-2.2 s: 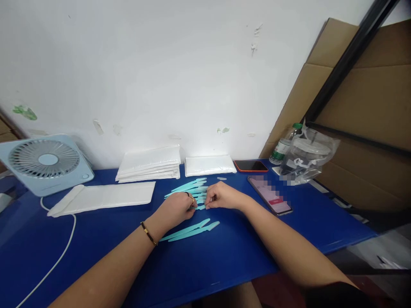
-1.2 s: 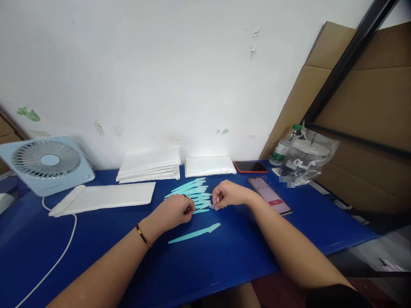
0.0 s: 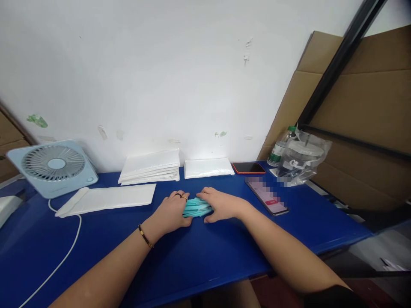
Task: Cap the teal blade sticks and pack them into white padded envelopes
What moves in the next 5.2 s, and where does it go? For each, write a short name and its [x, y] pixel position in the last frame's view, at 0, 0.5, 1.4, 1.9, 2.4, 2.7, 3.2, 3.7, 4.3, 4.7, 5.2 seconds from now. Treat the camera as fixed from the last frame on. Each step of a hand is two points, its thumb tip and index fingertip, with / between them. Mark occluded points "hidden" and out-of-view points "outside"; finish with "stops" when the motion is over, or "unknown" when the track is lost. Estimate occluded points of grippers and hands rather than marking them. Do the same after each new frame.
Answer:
white padded envelope: [109, 198] [109, 198] [109, 198] [109, 198] [103, 203] [113, 198] [160, 257] [159, 219] [165, 209] [167, 209] [160, 221]
bunch of teal blade sticks: [196, 207] [195, 205] [193, 206] [190, 202] [190, 192] [203, 182] [212, 179] [210, 186] [207, 193] [206, 196] [208, 204]
left hand: [192, 218]/[191, 196] [192, 210]/[193, 206] [187, 203]/[189, 202] [176, 169]/[187, 172] [151, 209]/[155, 181] [136, 209]/[149, 203] [128, 245]/[138, 240] [169, 228]/[180, 193] [172, 212]/[180, 184] [176, 213]/[185, 186] [190, 218]/[192, 205]
right hand: [208, 222]/[197, 199] [205, 206]/[200, 201] [193, 215]/[193, 211] [182, 208]/[185, 208] [196, 198]/[192, 196] [199, 193]/[198, 192] [209, 191]/[207, 188] [221, 191]/[214, 186] [223, 190]/[218, 189] [218, 190]/[215, 190] [209, 219]/[196, 190]

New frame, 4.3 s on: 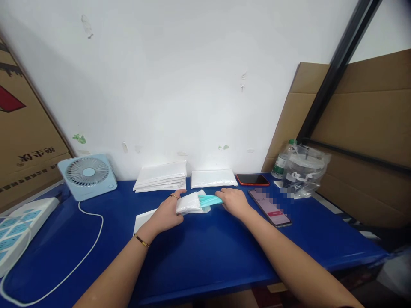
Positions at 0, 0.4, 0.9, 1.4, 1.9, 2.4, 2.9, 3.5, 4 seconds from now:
white padded envelope: [172, 214] [175, 214] [168, 224] [168, 227] [184, 214] [179, 213] stops
bunch of teal blade sticks: [210, 201] [209, 204] [210, 211] [209, 218] [202, 240] stops
teal blade stick: hidden hidden hidden hidden [198, 297] [198, 297] [205, 304] [215, 269] [202, 246]
left hand: [178, 216]/[186, 192] [182, 218]/[191, 193] [194, 223]/[197, 211] [199, 245]/[197, 205] [176, 227]/[201, 215] [193, 252]/[198, 225] [192, 250]/[197, 226] [191, 251]/[196, 227] [185, 266]/[192, 217]
right hand: [225, 199]/[220, 198] [220, 199]/[217, 199] [211, 225]/[200, 198] [216, 189]/[205, 189] [221, 240]/[215, 236] [214, 247]/[204, 236] outside/[208, 307] [224, 264]/[210, 260] [212, 237]/[201, 229]

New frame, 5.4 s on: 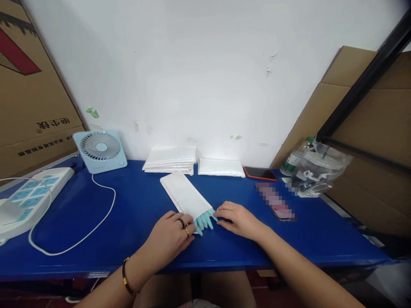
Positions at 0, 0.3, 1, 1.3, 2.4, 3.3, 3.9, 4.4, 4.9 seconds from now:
white padded envelope: [186, 197] [183, 198] [180, 203] [178, 205] [178, 209] [175, 203] [186, 190] [170, 149] [172, 150]
bunch of teal blade sticks: [205, 221] [203, 221] [196, 230] [193, 233] [190, 233] hidden hidden hidden hidden
left hand: [194, 236]/[196, 230] [191, 231]/[194, 231] [185, 240]/[188, 240] [183, 245]/[187, 246] [175, 247]/[180, 245] [178, 221]/[171, 227] [165, 195]/[154, 183] [156, 153]/[147, 149] [170, 154]/[173, 148]
right hand: [221, 223]/[214, 218] [214, 217]/[212, 216] [200, 246]/[197, 230] [194, 231]/[193, 227] [199, 240]/[195, 225] [191, 236]/[184, 229] [216, 193]/[214, 189] [190, 146]/[191, 144] [188, 152]/[186, 144]

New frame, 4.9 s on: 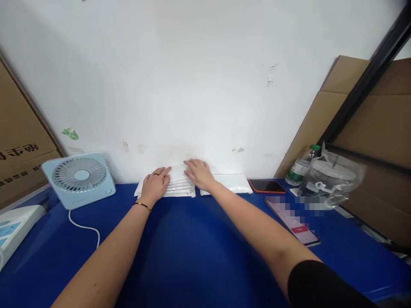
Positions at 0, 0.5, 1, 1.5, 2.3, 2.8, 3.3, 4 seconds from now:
white padded envelope: [229, 182] [223, 184] [217, 228] [228, 227] [235, 223] [203, 207] [178, 192] [152, 214]
bunch of teal blade sticks: hidden hidden hidden hidden [256, 231] [233, 223] [220, 225] [216, 228]
left hand: [169, 176]/[171, 168] [169, 178]/[165, 165] [218, 260]/[209, 211] [204, 238]/[212, 215] [215, 224]/[222, 209] [193, 185]/[193, 182] [165, 168]/[166, 144] [149, 224]/[153, 192]
right hand: [189, 172]/[186, 163] [231, 187]/[228, 186] [228, 235]/[221, 230] [241, 213]/[233, 203] [247, 198]/[238, 200] [234, 242]/[223, 212] [233, 241]/[222, 215] [235, 239]/[223, 214]

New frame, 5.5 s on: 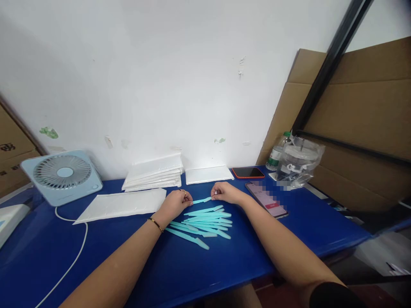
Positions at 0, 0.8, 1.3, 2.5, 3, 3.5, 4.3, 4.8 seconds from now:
teal blade stick: hidden hidden [207, 214] [208, 212] [202, 203] [199, 205] hidden hidden
left hand: [192, 203]/[191, 204] [197, 207]/[195, 210] [192, 201]/[191, 204] [199, 205]/[196, 205] [196, 203]/[194, 204] [192, 202]/[191, 199] [190, 203]/[187, 206] [202, 217]/[197, 220]
right hand: [212, 199]/[213, 198] [215, 204]/[214, 202] [219, 197]/[219, 196] [225, 211]/[225, 208] [218, 201]/[219, 199] [221, 198]/[222, 198] [222, 199]/[223, 200] [222, 216]/[220, 216]

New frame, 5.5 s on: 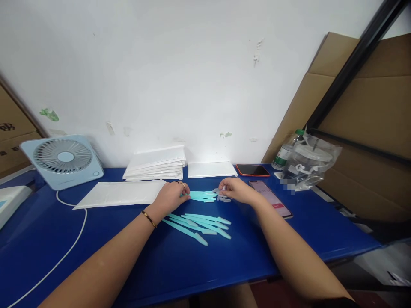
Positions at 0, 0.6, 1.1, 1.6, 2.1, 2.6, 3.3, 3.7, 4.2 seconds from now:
teal blade stick: hidden hidden [207, 222] [207, 222] [208, 220] [199, 206] stops
teal blade stick: hidden hidden hidden hidden hidden [181, 220] [202, 196] hidden hidden
teal blade stick: hidden hidden hidden [195, 228] [195, 228] [195, 228] [195, 228] [197, 228] [200, 199]
left hand: [191, 196]/[188, 197] [197, 205]/[194, 209] [199, 210]/[197, 203] [195, 199]/[192, 202] [205, 217]/[200, 218] [195, 201]/[191, 197] [198, 199]/[196, 202] [197, 228]/[194, 229] [195, 199]/[193, 199]
right hand: [221, 193]/[221, 192] [221, 213]/[222, 208] [221, 193]/[224, 193] [220, 204]/[223, 206] [224, 198]/[225, 200] [223, 193]/[225, 192] [218, 194]/[219, 197] [219, 199]/[218, 199] [220, 193]/[221, 195]

